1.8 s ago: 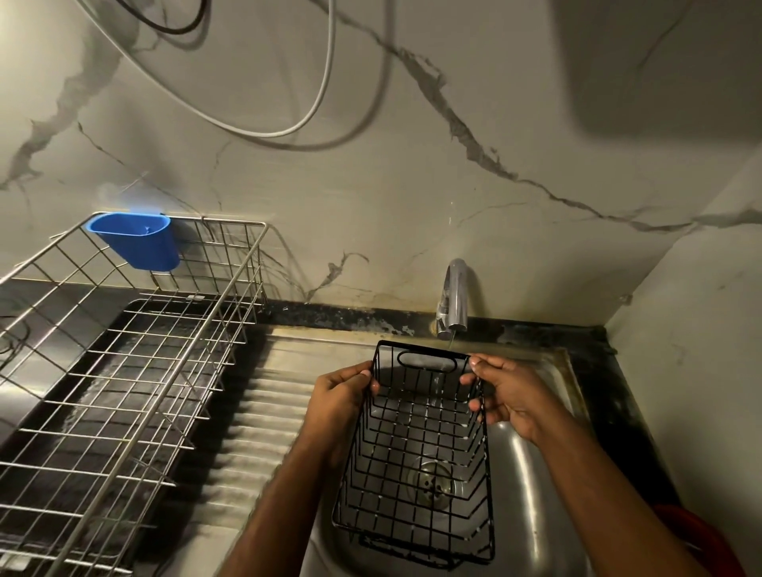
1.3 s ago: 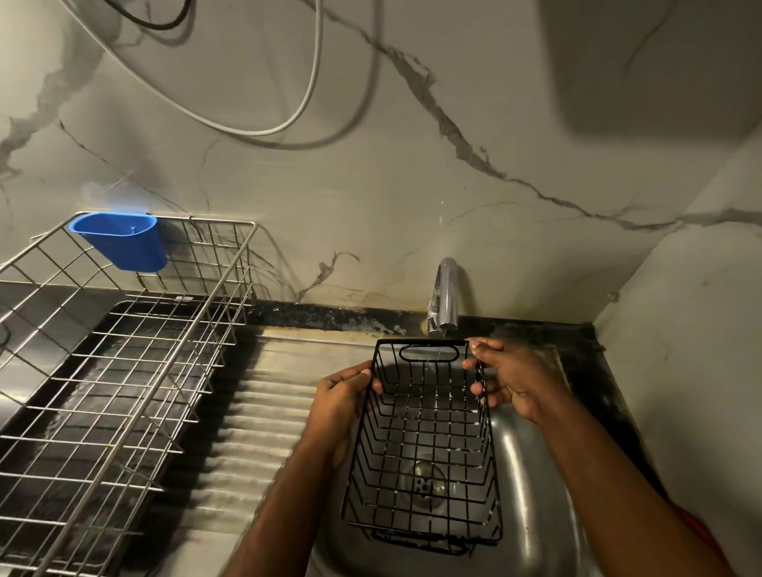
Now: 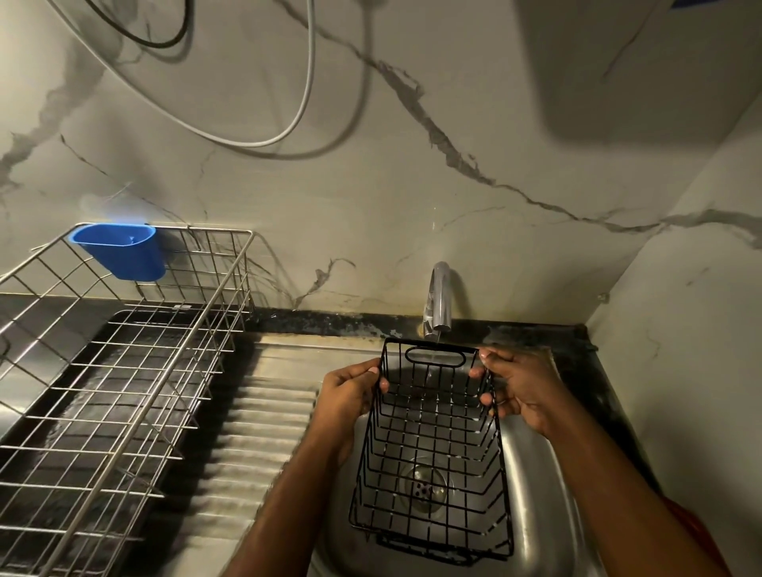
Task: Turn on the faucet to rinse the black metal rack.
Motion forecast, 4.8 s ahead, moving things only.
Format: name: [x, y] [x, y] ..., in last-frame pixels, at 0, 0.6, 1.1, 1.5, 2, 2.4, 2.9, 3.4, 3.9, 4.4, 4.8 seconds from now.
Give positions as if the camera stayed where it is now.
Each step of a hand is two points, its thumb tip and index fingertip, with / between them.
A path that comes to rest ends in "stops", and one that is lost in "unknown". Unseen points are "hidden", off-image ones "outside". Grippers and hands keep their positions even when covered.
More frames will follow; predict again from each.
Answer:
black wire basket: [432, 445] [452, 445] [461, 450] [444, 458] [432, 439] [428, 440] [448, 447] [458, 451] [466, 448] [457, 464] [454, 462]
left hand: [372, 373]/[385, 367] [401, 373]/[418, 372] [417, 374]/[431, 370] [393, 363]/[401, 382] [359, 356]/[363, 374] [358, 357]/[363, 376] [384, 369]/[387, 390] [399, 390]/[398, 397] [412, 394]/[412, 402] [389, 417]/[394, 422] [387, 419]/[387, 420]
right hand: [482, 354]/[474, 352] [510, 352]/[501, 348] [526, 361]/[516, 360] [493, 360]/[483, 364] [458, 375]/[459, 365] [488, 430]/[481, 419] [507, 427]/[503, 407] [517, 431]/[506, 423] [524, 429]/[509, 409] [515, 432]/[507, 409] [511, 427]/[502, 403]

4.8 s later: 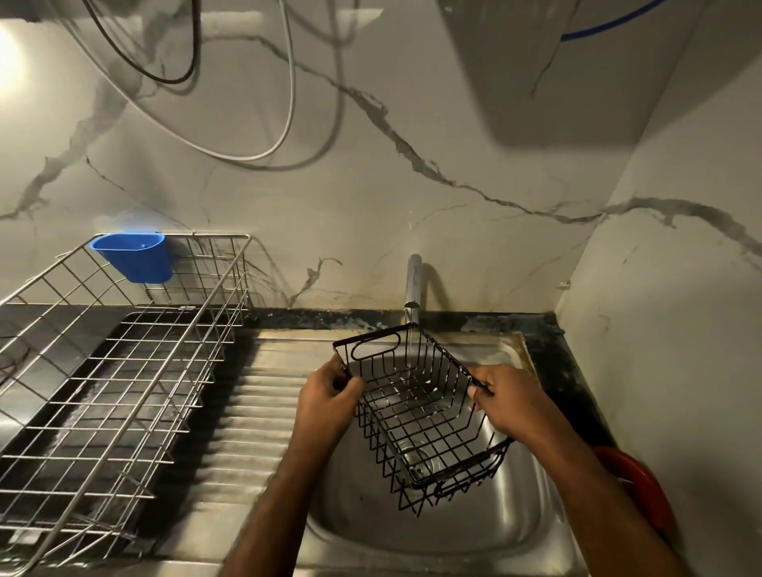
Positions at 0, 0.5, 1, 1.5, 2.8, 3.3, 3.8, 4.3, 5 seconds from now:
black wire basket: [421, 413] [429, 419] [424, 417] [420, 409] [414, 396] [414, 394] [407, 394] [406, 391] [403, 384]
left hand: [362, 376]/[363, 379] [366, 388]/[365, 395] [361, 390]/[361, 389] [359, 385]/[361, 386] [357, 379]/[353, 377] [361, 381]/[363, 379] [337, 364]/[319, 349] [333, 357]/[343, 349] [329, 355]/[332, 338]
right hand: [471, 383]/[465, 366] [477, 390]/[471, 371] [470, 390]/[465, 366] [469, 381]/[457, 370] [461, 365]/[451, 358] [466, 357]/[454, 365] [453, 355]/[448, 348] [454, 353]/[445, 360] [450, 346]/[442, 350]

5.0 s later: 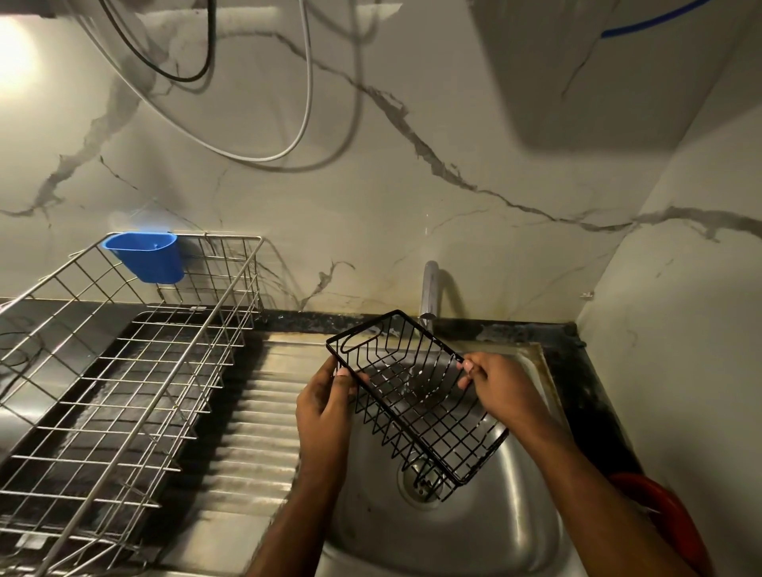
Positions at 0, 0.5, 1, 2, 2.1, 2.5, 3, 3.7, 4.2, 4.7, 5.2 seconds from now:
black wire basket: [418, 401] [415, 395] [413, 391] [412, 390] [413, 391] [416, 398] [419, 399] [418, 387] [418, 376] [427, 374] [421, 380]
left hand: [341, 368]/[345, 352] [344, 367]/[343, 347] [342, 364]/[340, 346] [331, 364]/[344, 363] [332, 362]/[348, 378] [349, 368]/[332, 365] [332, 337]/[337, 370] [340, 341]/[331, 362] [336, 343]/[330, 369] [343, 348]/[345, 370] [336, 353]/[336, 375]
right hand: [467, 360]/[459, 364] [464, 358]/[455, 365] [462, 354]/[454, 359] [460, 353]/[451, 358] [462, 354]/[453, 358] [466, 361]/[453, 355] [461, 357]/[448, 361] [455, 339]/[448, 333] [456, 342]/[459, 325] [515, 356]/[511, 364] [495, 364]/[494, 357]

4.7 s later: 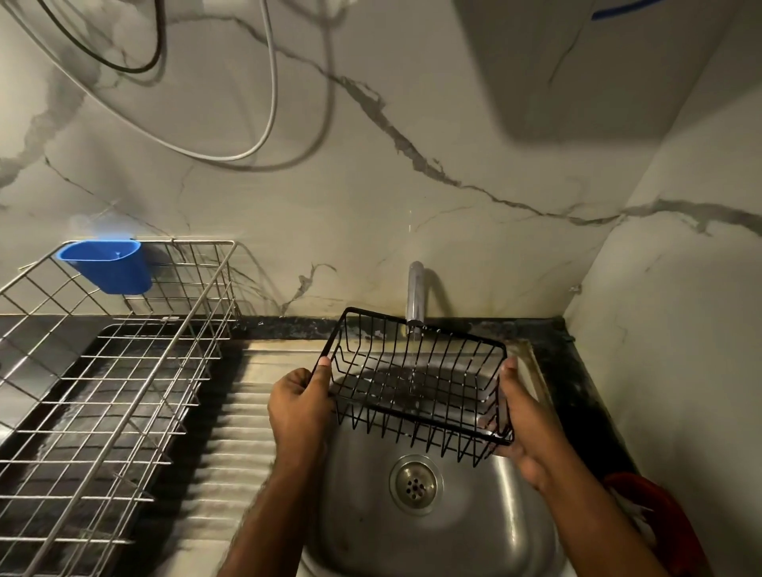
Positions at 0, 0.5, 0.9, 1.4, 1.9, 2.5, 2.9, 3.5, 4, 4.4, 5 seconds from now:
black wire basket: [416, 384] [409, 391] [408, 393] [402, 391] [407, 390] [404, 389] [398, 388] [390, 385] [394, 400] [400, 397] [397, 394]
left hand: [325, 360]/[327, 384] [317, 367]/[318, 390] [315, 370]/[313, 395] [310, 371]/[307, 390] [316, 373]/[318, 395] [309, 375]/[313, 399] [304, 378]/[309, 402] [297, 375]/[301, 403] [308, 353]/[308, 389] [318, 360]/[326, 363] [317, 366]/[324, 359]
right hand: [507, 362]/[502, 368] [486, 372]/[485, 362] [485, 374]/[484, 362] [479, 367]/[478, 356] [485, 363]/[485, 351] [478, 359]/[477, 348] [473, 352]/[471, 352] [463, 351]/[460, 341] [469, 382]/[465, 350] [474, 377]/[466, 354] [467, 362]/[457, 347]

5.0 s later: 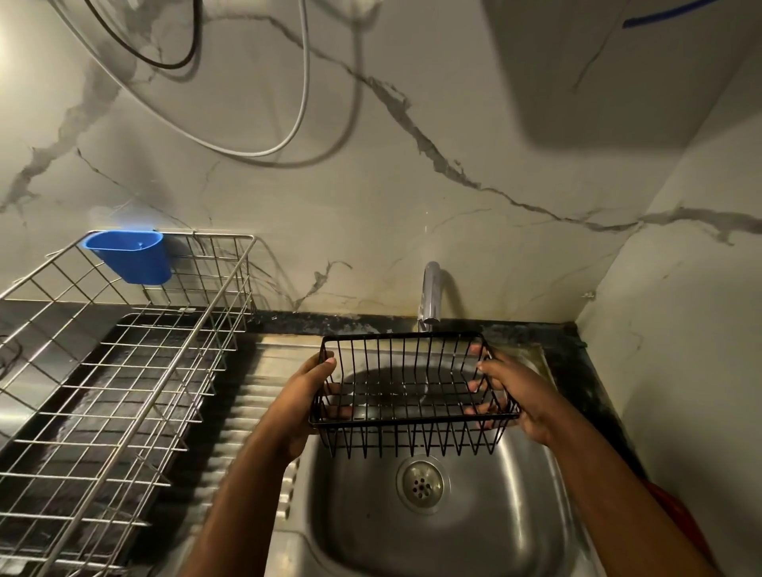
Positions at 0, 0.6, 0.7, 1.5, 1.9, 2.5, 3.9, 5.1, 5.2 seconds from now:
black wire basket: [412, 391] [410, 391] [410, 390] [415, 394] [408, 393] [415, 401] [422, 410] [423, 427] [426, 428]
left hand: [334, 360]/[341, 354] [329, 375]/[336, 361] [329, 379]/[335, 360] [338, 392]/[335, 360] [339, 400]/[334, 375] [348, 404]/[348, 384] [356, 425]/[352, 394] [329, 399]/[369, 415] [339, 402]/[372, 419]
right hand: [482, 363]/[472, 347] [476, 353]/[465, 342] [476, 352]/[465, 340] [477, 358]/[472, 347] [482, 345]/[478, 346] [499, 370]/[498, 347] [482, 385]/[515, 389] [491, 392]/[494, 379] [495, 391]/[495, 383]

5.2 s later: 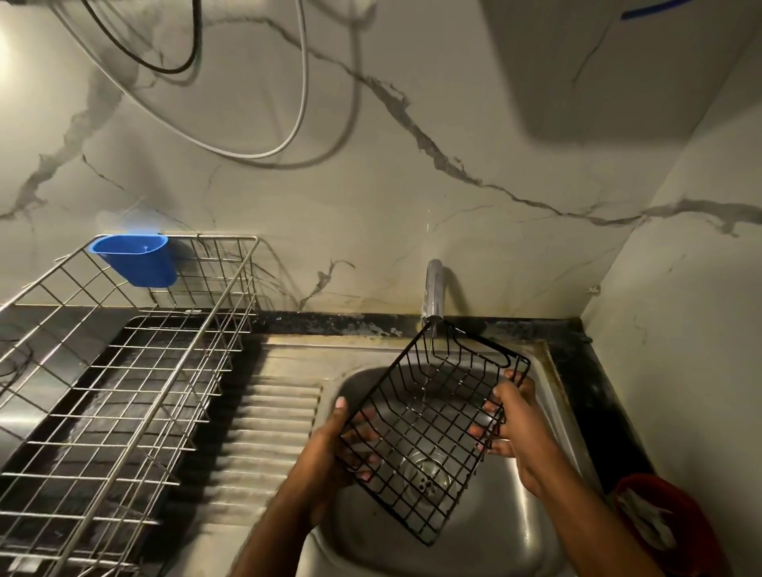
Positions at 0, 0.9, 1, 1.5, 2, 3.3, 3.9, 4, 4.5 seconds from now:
black wire basket: [431, 425] [440, 432] [443, 425] [452, 423] [438, 428] [468, 433] [454, 443] stops
left hand: [343, 400]/[377, 416] [408, 373]/[406, 394] [413, 369]/[413, 385] [425, 366]/[433, 364] [413, 355]/[433, 347] [424, 364]/[440, 352] [409, 370]/[423, 359] [408, 370]/[422, 357] [414, 360]/[419, 335]
right hand: [499, 387]/[499, 379] [507, 381]/[502, 380] [512, 381]/[511, 375] [518, 378]/[533, 360] [501, 374]/[507, 364] [510, 347]/[530, 326] [501, 358]/[511, 345] [501, 359]/[509, 347] [511, 356]/[506, 359]

